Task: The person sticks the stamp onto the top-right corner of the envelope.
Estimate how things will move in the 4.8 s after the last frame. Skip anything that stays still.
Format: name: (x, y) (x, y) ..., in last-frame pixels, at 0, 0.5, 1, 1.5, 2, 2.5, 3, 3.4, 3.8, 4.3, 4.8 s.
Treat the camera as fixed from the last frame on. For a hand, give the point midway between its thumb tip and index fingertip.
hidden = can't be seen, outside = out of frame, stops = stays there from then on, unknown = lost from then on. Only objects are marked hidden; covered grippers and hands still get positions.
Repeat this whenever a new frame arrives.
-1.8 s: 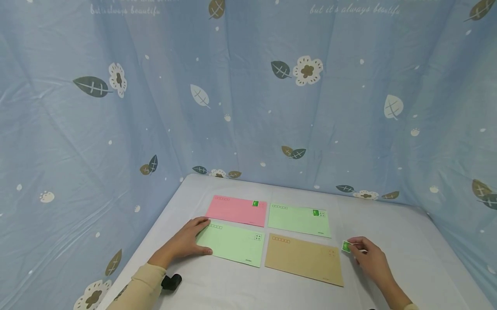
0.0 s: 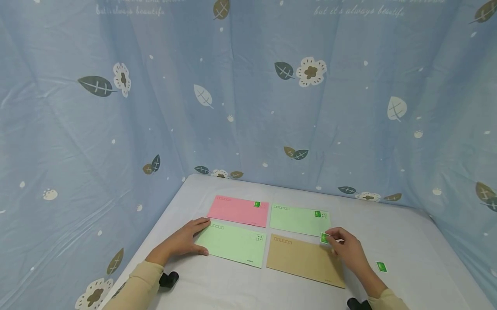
green postage stamp: (325, 239) (316, 236) (309, 234) (300, 231) (294, 231) (287, 230) (279, 229) (272, 230) (267, 230) (262, 232) (256, 233)
right hand: (327, 238) (319, 236) (311, 234) (301, 231) (296, 231) (288, 229) (281, 229) (273, 229) (268, 230) (263, 231) (257, 233)

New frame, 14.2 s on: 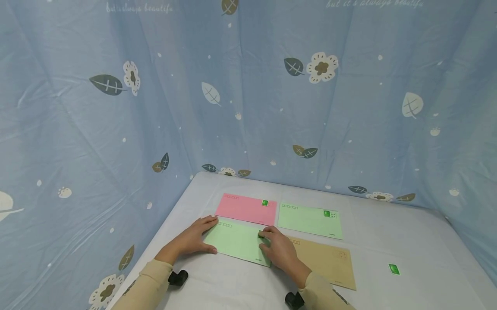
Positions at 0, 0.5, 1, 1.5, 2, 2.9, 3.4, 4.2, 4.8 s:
right hand: (257, 243) (258, 243) (258, 241) (263, 236) (271, 233) (293, 232) (304, 232) (322, 236) (340, 240)

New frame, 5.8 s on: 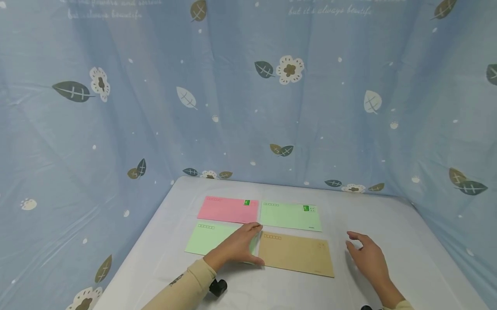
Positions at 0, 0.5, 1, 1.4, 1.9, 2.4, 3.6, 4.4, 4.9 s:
green postage stamp: (367, 254) (367, 254) (367, 254) (367, 254) (367, 251) (366, 252) (362, 249) (350, 247) (342, 245)
right hand: (349, 242) (357, 247) (366, 251) (369, 255) (368, 256) (370, 257) (368, 250) (354, 247) (346, 246)

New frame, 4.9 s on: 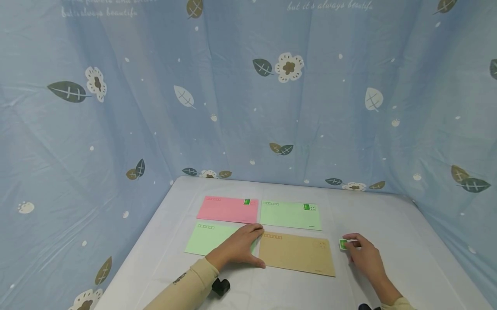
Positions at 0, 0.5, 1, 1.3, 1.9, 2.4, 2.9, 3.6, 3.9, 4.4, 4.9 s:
green postage stamp: (343, 245) (336, 244) (329, 243) (326, 243) (319, 243) stops
right hand: (347, 245) (339, 244) (332, 244) (329, 243) (321, 243) (319, 243) (317, 244) (317, 244) (321, 241) (317, 246) (315, 248)

